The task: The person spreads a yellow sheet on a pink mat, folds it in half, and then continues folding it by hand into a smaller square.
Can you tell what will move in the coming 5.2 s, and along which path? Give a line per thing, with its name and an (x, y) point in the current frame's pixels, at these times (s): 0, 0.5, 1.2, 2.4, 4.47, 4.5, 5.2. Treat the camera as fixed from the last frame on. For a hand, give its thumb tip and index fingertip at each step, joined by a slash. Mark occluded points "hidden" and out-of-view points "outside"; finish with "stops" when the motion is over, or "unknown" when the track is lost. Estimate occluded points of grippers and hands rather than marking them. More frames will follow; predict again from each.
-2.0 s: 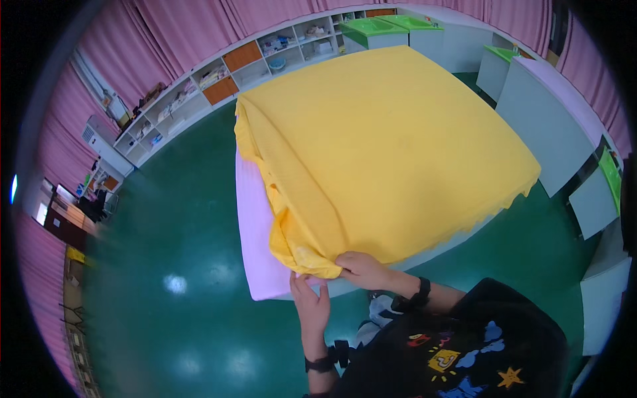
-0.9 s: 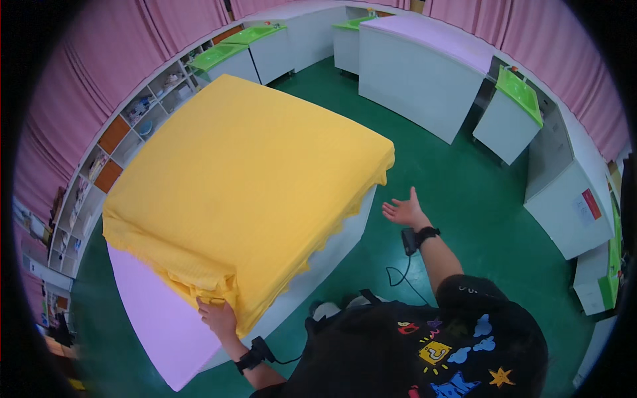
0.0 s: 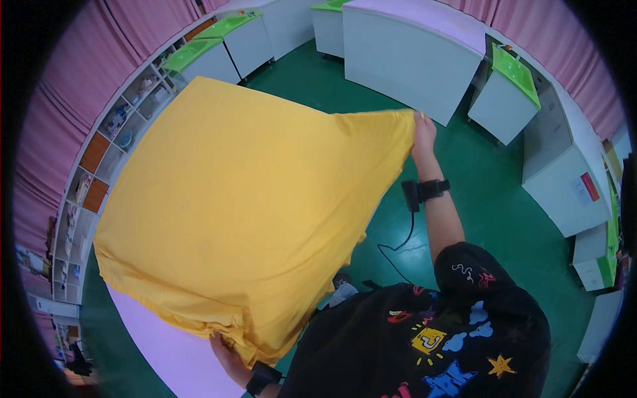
yellow ruffled sheet: (234, 204) (212, 197) (261, 149) (210, 147) (185, 122) stops
left hand: (217, 335)/(214, 327) (220, 326)/(218, 318) (365, 175)/(336, 154) (307, 176)/(304, 184) (218, 100)/(223, 107) (221, 101)/(225, 108) (195, 68)/(193, 75)
right hand: (415, 113)/(410, 114) (299, 234)/(294, 227) (476, 172)/(475, 172) (398, 78)/(397, 81) (205, 63)/(204, 67) (202, 67)/(201, 70) (189, 81)/(187, 83)

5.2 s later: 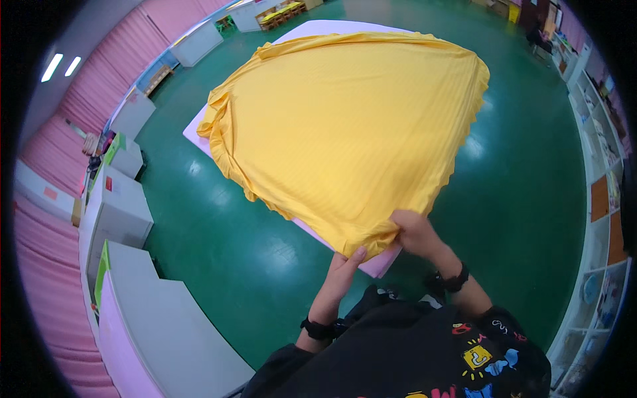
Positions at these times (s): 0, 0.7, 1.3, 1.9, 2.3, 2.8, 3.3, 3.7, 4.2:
yellow ruffled sheet: (343, 129) (394, 92) (407, 72) (412, 74) (418, 66) (407, 74) (407, 80) (403, 95) (398, 89)
left hand: (366, 250)/(370, 235) (458, 150)/(452, 151) (451, 87)/(452, 88) (462, 69)/(450, 68) (474, 91)/(460, 91) (470, 115)/(456, 116) (475, 174)/(457, 175) (457, 191)/(457, 208) (468, 106)/(463, 99)
right hand: (391, 236)/(389, 222) (497, 177)/(494, 176) (492, 79)/(491, 83) (479, 73)/(480, 78) (480, 48)/(481, 50) (474, 44)/(470, 45) (475, 48)/(469, 50) (475, 60)/(469, 63) (494, 37)/(485, 35)

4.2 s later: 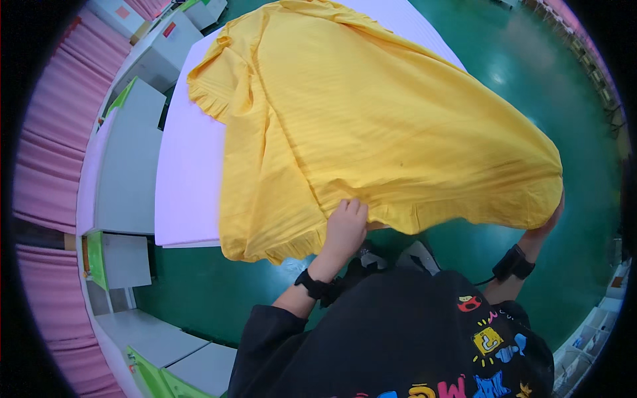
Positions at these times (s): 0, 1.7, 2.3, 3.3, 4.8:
yellow ruffled sheet: (348, 124) (206, 165) (184, 172) (218, 186) (231, 177)
left hand: (361, 224)/(363, 211) (201, 218)/(201, 212) (165, 225)/(165, 215) (309, 275)/(297, 269) (178, 242)/(172, 250)
right hand: (559, 192)/(551, 173) (296, 227)/(303, 240) (276, 208)/(273, 204) (358, 226)/(345, 234) (342, 239)/(342, 223)

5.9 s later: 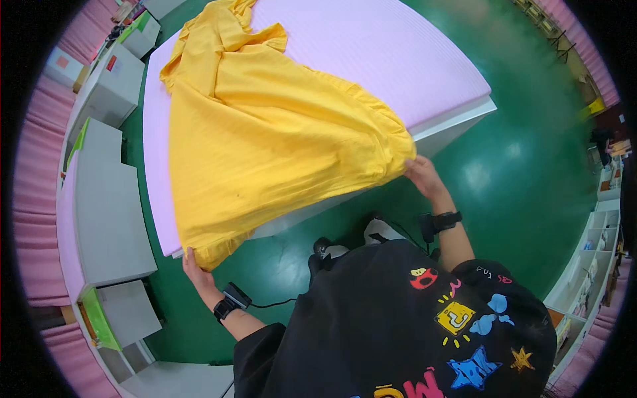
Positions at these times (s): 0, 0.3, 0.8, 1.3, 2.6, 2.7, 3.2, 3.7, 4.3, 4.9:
yellow ruffled sheet: (264, 134) (263, 132) (265, 136) (267, 99) (405, 145) (383, 137) (380, 98) (348, 72) (303, 71) (370, 48)
left hand: (187, 249)/(190, 242) (186, 243)/(187, 241) (201, 243)/(201, 239) (191, 270)/(189, 257) (366, 305)/(367, 304) (364, 294)/(362, 299) (409, 213)/(402, 216) (401, 77)/(379, 75) (361, 91)/(355, 94) (473, 80)/(461, 85)
right hand: (408, 158)/(399, 153) (411, 124)/(402, 125) (405, 148)/(395, 144) (434, 113)/(419, 108) (558, 145)/(542, 137) (526, 153)/(518, 153) (515, 175)/(514, 177) (541, 180)/(539, 183) (504, 74)/(502, 75) (443, 4)/(442, 7)

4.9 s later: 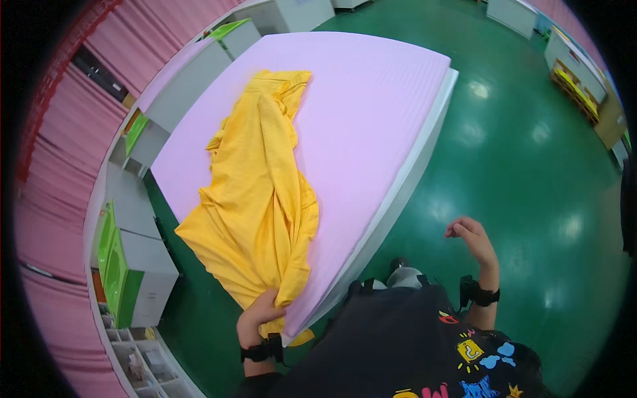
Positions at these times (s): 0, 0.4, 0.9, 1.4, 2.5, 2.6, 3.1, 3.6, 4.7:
yellow ruffled sheet: (259, 194) (256, 180) (250, 163) (298, 172) (323, 85) (311, 88) (343, 129) (352, 130) (359, 123)
left hand: (288, 310)/(285, 298) (307, 213)/(278, 203) (289, 136)/(276, 137) (356, 242)/(333, 237) (148, 75)/(147, 68) (185, 42)/(183, 43) (317, 132)/(307, 130) (285, 113)/(279, 116) (422, 122)/(420, 117)
right hand: (456, 226)/(450, 230) (412, 183)/(410, 186) (409, 119)/(406, 122) (390, 68)/(376, 64) (399, 5)/(384, 11) (390, 24)/(381, 20) (422, 90)/(416, 97) (459, 107)/(458, 111) (394, 64)/(390, 72)

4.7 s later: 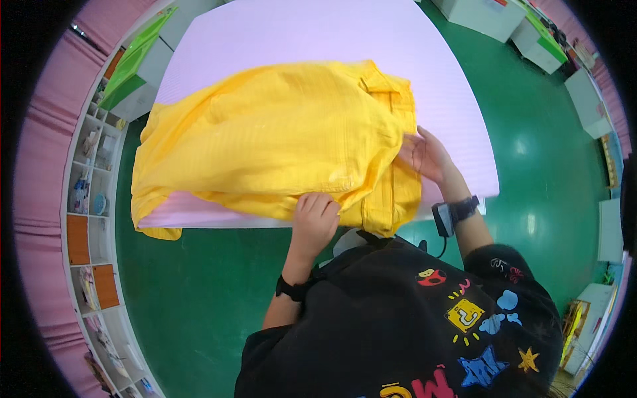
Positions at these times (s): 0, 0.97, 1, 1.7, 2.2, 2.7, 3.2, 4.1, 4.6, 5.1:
yellow ruffled sheet: (289, 144) (307, 156) (309, 156) (310, 163) (313, 163) (303, 168) (306, 164) (286, 179) (298, 191) (399, 201)
left hand: (334, 213)/(334, 206) (387, 237)/(383, 228) (389, 237)/(385, 230) (371, 239)/(365, 239) (381, 275)/(387, 266) (359, 239)/(369, 228) (368, 244)/(378, 226) (345, 306)/(335, 285) (354, 302)/(342, 283) (421, 315)/(407, 307)
right hand: (423, 126)/(404, 129) (386, 227)/(382, 226) (389, 227)/(383, 225) (387, 232)/(379, 224) (392, 225)/(374, 226) (386, 215)/(381, 209) (389, 238)/(390, 242) (358, 107)/(360, 97) (370, 88)/(368, 83) (479, 50)/(473, 46)

